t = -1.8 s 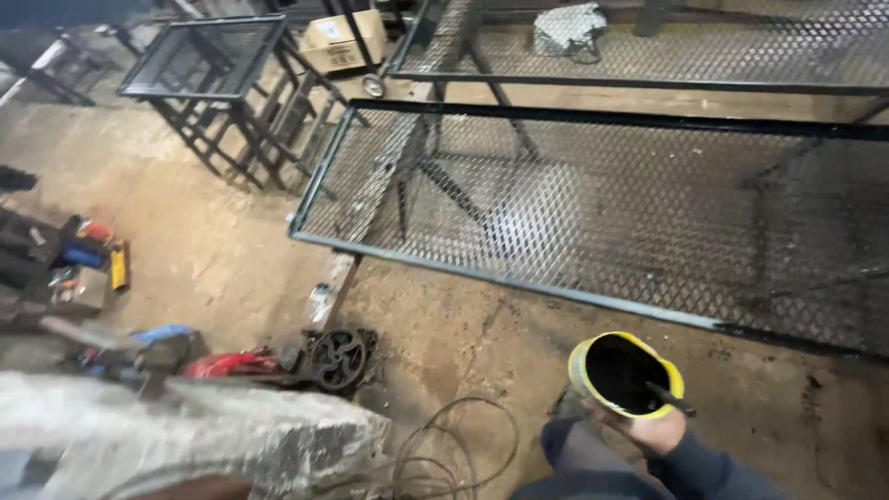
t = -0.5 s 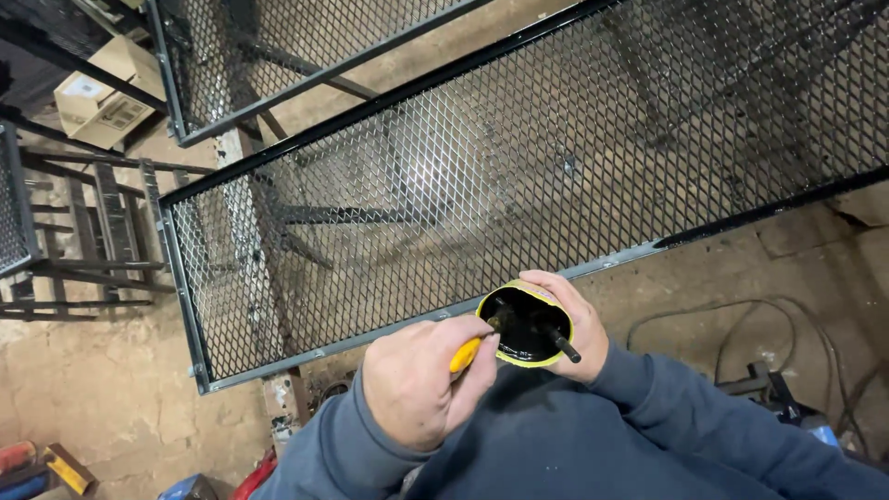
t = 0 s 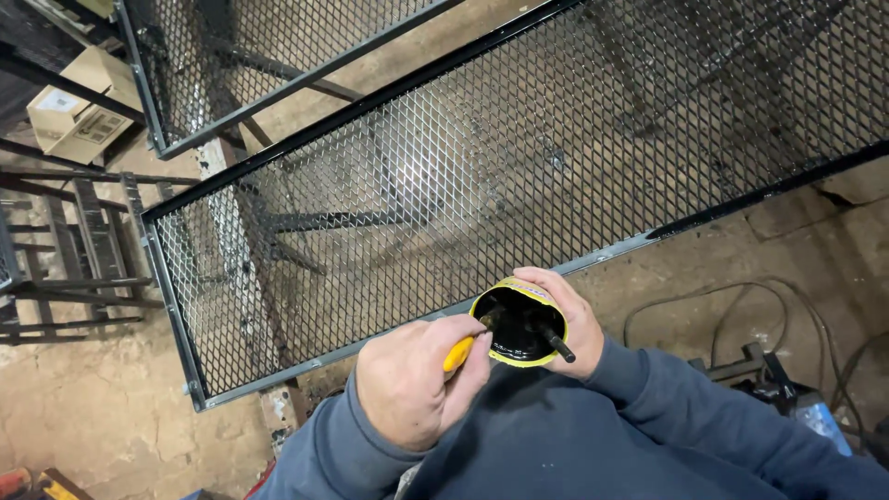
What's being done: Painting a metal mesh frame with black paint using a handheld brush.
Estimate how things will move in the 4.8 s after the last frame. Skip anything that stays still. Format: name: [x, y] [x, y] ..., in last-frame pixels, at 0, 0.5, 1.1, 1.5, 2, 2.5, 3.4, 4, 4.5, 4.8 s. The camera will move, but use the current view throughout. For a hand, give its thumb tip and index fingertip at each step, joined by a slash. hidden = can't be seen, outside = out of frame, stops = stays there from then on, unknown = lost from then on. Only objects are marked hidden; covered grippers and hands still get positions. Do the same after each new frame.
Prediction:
yellow-handled paintbrush: [474, 337] [444, 316] [530, 263] [569, 255] [577, 252] [620, 216] [635, 208] [582, 234] [586, 250] [571, 258]
yellow plastic paint container: [518, 324] [561, 309] [789, 323] [833, 353] [802, 362] [791, 379] [809, 370] [856, 362] [865, 340] [842, 345]
left hand: [486, 343]/[475, 325] [387, 313]/[410, 303] [518, 265]/[518, 258] [567, 257]/[563, 252] [575, 260]/[570, 248] [629, 229]/[616, 220] [642, 221]/[631, 212] [603, 234]/[597, 231] [587, 247]/[582, 247] [568, 253]/[560, 254]
right hand: [510, 343]/[518, 271] [534, 330]/[554, 266] [712, 334]/[794, 269] [750, 354]/[835, 291] [718, 354]/[818, 302] [715, 361]/[813, 324] [737, 358]/[827, 315] [783, 357]/[868, 307] [779, 344]/[872, 282] [761, 348]/[833, 280]

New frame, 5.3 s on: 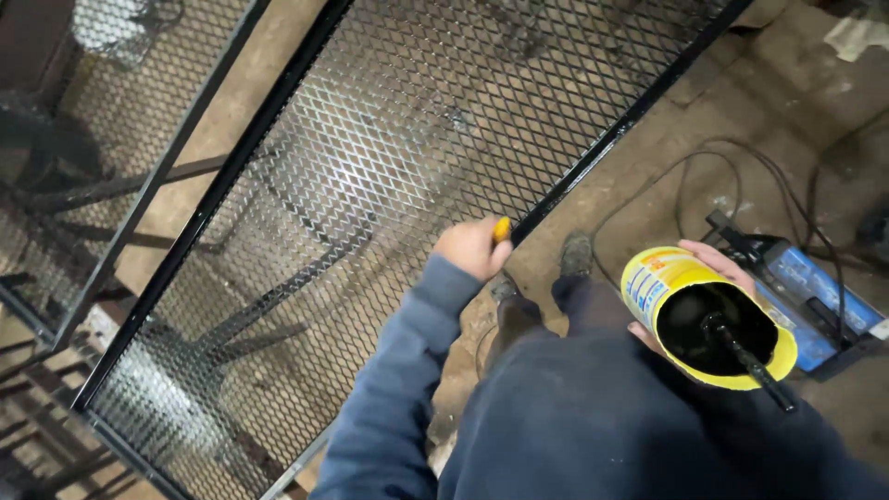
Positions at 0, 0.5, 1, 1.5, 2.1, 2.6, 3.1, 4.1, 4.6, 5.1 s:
yellow-handled paintbrush: [501, 232] [467, 259] [611, 392] [624, 369] [442, 316] [424, 326] [416, 354] [447, 302] [452, 318] [390, 364]
yellow plastic paint container: [707, 319] [652, 329] [611, 312] [610, 316] [625, 295] [638, 207] [613, 171] [622, 130] [601, 135] [598, 142]
left hand: [508, 243]/[495, 235] [476, 262]/[474, 250] [606, 427]/[625, 393] [624, 398]/[641, 353] [386, 303]/[404, 299] [411, 330]/[415, 323] [413, 345]/[420, 349] [439, 297]/[442, 303] [447, 316]/[442, 326] [395, 356]/[394, 365]
right hand: [634, 334]/[679, 249] [624, 318]/[665, 270] [593, 325]/[632, 267] [594, 331]/[639, 268] [590, 313]/[626, 240] [582, 255]/[602, 145] [580, 196]/[569, 129] [590, 139]/[576, 95] [571, 158]/[554, 99] [568, 176]/[549, 108]

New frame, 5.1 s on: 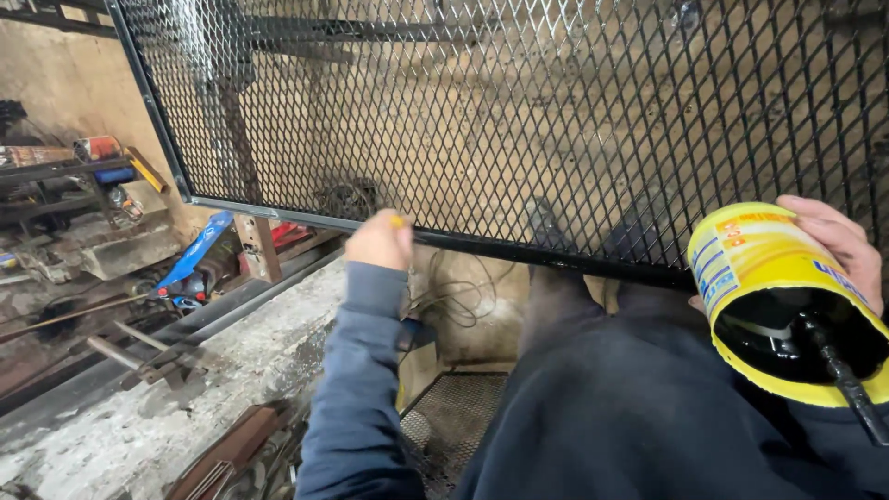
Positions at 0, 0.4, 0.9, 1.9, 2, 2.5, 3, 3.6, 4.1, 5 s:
yellow-handled paintbrush: [399, 222] [408, 241] [470, 246] [346, 239] [372, 256] [456, 273] [482, 257] [352, 236] [392, 330] [570, 449]
yellow plastic paint container: [789, 306] [775, 302] [765, 301] [751, 317] [749, 314] [735, 310] [743, 314] [740, 316] [669, 306] [613, 330]
left hand: [409, 222]/[402, 225] [418, 235]/[420, 237] [471, 243]/[472, 243] [363, 231]/[354, 240] [383, 247]/[377, 243] [460, 271]/[449, 259] [477, 256]/[477, 251] [348, 222]/[346, 238] [370, 339]/[365, 311] [583, 465]/[580, 448]
right hand: [718, 286]/[807, 222] [703, 295]/[795, 219] [726, 277]/[781, 220] [743, 281]/[770, 233] [735, 281]/[766, 235] [707, 279]/[749, 227] [714, 282]/[759, 230] [727, 282]/[753, 234] [644, 312]/[674, 239] [606, 341]/[642, 276]

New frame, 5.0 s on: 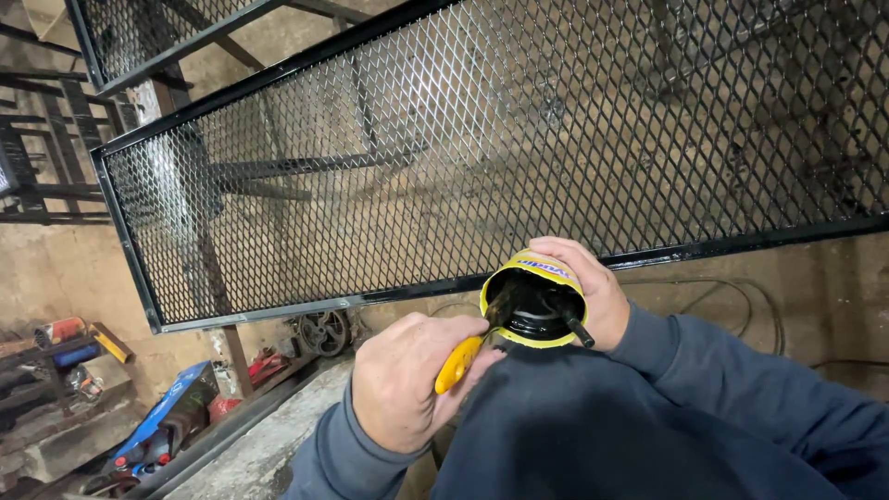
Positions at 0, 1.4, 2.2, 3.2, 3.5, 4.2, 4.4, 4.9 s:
yellow-handled paintbrush: [479, 337] [290, 307] [362, 298] [351, 289] [290, 311] [300, 305] [372, 303] [300, 304]
yellow plastic paint container: [532, 300] [469, 284] [469, 258] [469, 257] [476, 258] [459, 256] [466, 257] [454, 254]
left hand: [500, 359]/[479, 323] [279, 308]/[287, 301] [365, 296]/[363, 294] [343, 281]/[344, 285] [300, 302]/[297, 305] [308, 294]/[307, 294] [371, 298]/[365, 292] [298, 297]/[303, 301]
right hand: [532, 313]/[535, 248] [442, 296]/[459, 230] [451, 260]/[447, 216] [451, 256]/[449, 217] [462, 245]/[457, 215] [442, 266]/[435, 217] [446, 267]/[444, 216] [435, 264]/[432, 216]

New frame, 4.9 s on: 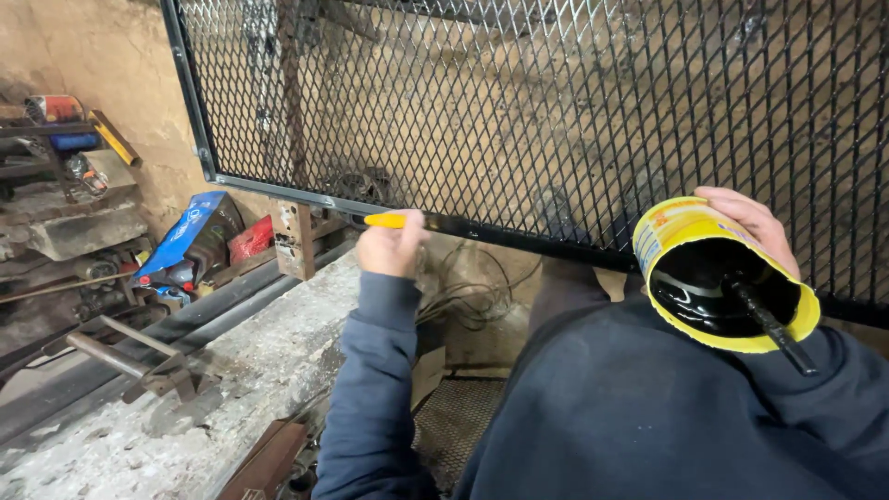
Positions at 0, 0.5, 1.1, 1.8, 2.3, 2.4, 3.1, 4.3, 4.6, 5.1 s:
yellow-handled paintbrush: [415, 222] [403, 217] [494, 271] [542, 291] [561, 408] [592, 417] [643, 395] [361, 211] [333, 203] [371, 214]
yellow plastic paint container: [724, 276] [719, 276] [718, 269] [740, 274] [668, 275] [664, 281] [665, 292] [567, 278] [570, 282] [594, 264]
left hand: [416, 215]/[416, 218] [405, 203]/[396, 216] [497, 276]/[486, 260] [552, 297]/[547, 277] [534, 437]/[528, 406] [584, 446]/[585, 409] [638, 412]/[661, 383] [350, 210]/[354, 206] [337, 198]/[339, 199] [377, 211]/[369, 209]
right hand: [673, 269]/[710, 208] [687, 250]/[707, 208] [683, 250]/[707, 198] [695, 267]/[743, 197] [655, 287]/[703, 212] [652, 293]/[698, 220] [663, 295]/[693, 235] [559, 263]/[572, 212] [552, 268]/[574, 217] [569, 252]/[594, 194]

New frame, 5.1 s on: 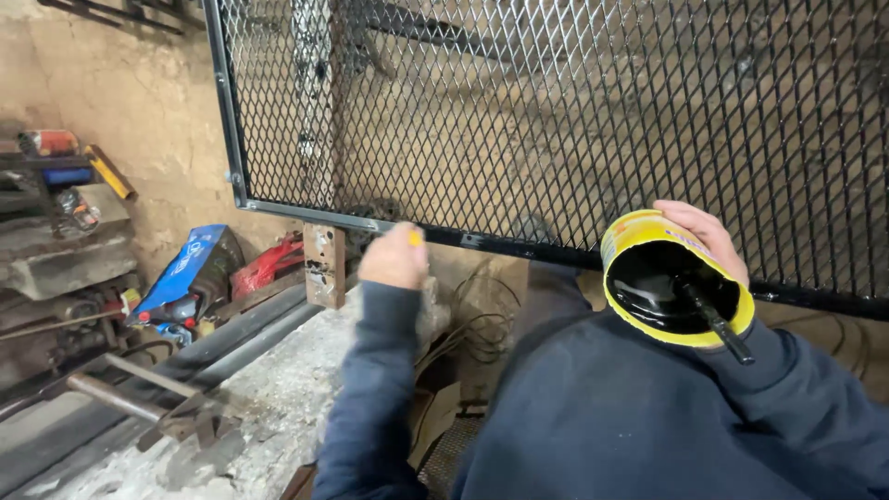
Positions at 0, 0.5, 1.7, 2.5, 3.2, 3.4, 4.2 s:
yellow-handled paintbrush: [415, 237] [429, 235] [421, 247] [408, 248] [501, 274] [466, 255] [551, 279]
yellow plastic paint container: [675, 279] [702, 263] [679, 260] [650, 259] [653, 254] [662, 252] [832, 237]
left hand: [422, 235]/[413, 232] [435, 231]/[430, 233] [421, 240]/[415, 236] [413, 246]/[405, 237] [501, 279]/[492, 264] [466, 258]/[467, 252] [547, 280]/[544, 284]
right hand: [647, 268]/[671, 209] [672, 253]/[689, 195] [655, 244]/[668, 195] [637, 236]/[641, 195] [633, 232]/[637, 194] [638, 233]/[650, 189] [811, 208]/[833, 165]

